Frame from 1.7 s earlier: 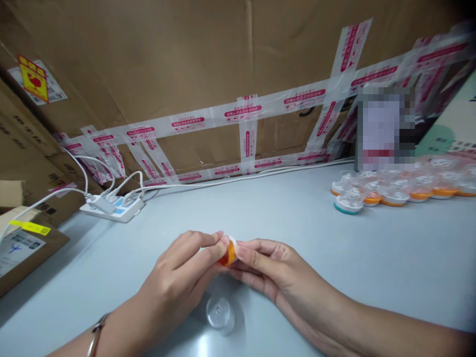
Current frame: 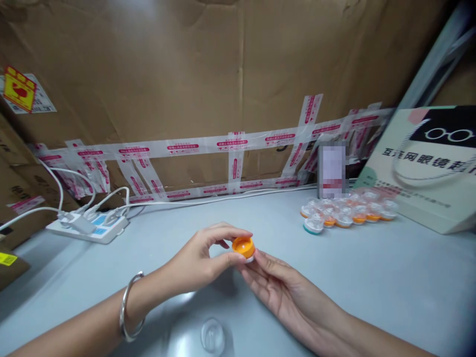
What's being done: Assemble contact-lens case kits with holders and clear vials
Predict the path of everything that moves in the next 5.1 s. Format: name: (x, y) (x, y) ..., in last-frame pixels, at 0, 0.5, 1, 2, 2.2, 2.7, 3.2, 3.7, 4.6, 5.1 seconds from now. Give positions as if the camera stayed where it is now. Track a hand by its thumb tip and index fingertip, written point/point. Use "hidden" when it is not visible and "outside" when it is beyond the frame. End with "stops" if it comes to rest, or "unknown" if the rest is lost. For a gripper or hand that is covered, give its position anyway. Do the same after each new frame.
orange plastic cap: (243, 246) (216, 242) hidden hidden hidden (215, 246) (215, 246) hidden hidden hidden
white round cap liner: (248, 258) (246, 246) (243, 262) (246, 269) (249, 259) (241, 263) (244, 274) (246, 281) (243, 275) (246, 275)
left hand: (246, 255)/(257, 239) (213, 248)/(227, 242) (237, 258)/(250, 261) (236, 259)/(248, 267) (243, 253)/(247, 250) (239, 252)/(243, 255) (236, 267)/(244, 272) (240, 272)/(244, 276) (246, 260)/(245, 260) (248, 264)/(247, 267)
right hand: (254, 249)/(245, 247) (254, 246)/(250, 244) (244, 260)/(245, 261) (242, 266)/(247, 263) (246, 256)/(248, 249) (247, 255)/(239, 258) (242, 259)/(237, 275) (240, 260)/(240, 281) (242, 262)/(244, 251) (246, 266)/(248, 259)

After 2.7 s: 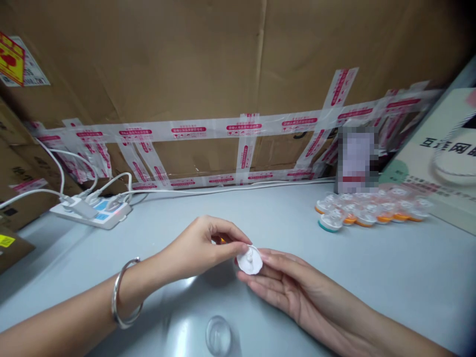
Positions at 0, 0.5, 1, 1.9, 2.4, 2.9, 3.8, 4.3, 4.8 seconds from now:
orange plastic cap: (221, 239) (221, 239) hidden hidden hidden hidden (231, 227) (251, 241) (254, 253)
white round cap liner: (250, 260) (254, 273) (257, 282) (253, 274) (256, 273) (254, 263) (255, 249) (261, 247) (263, 254)
left hand: (248, 248)/(253, 251) (246, 265)/(253, 271) (251, 272)/(254, 275) (257, 257)/(255, 257) (259, 262)/(256, 264) (253, 248)/(256, 262) (232, 234)/(240, 223) (249, 253)/(259, 236) (253, 265)/(264, 255)
right hand: (258, 252)/(247, 254) (251, 256)/(245, 273) (250, 258)/(248, 280) (253, 259)/(253, 246) (257, 265)/(259, 256) (258, 256)/(260, 250) (255, 253)/(248, 237) (258, 255)/(250, 233) (258, 264)/(252, 231)

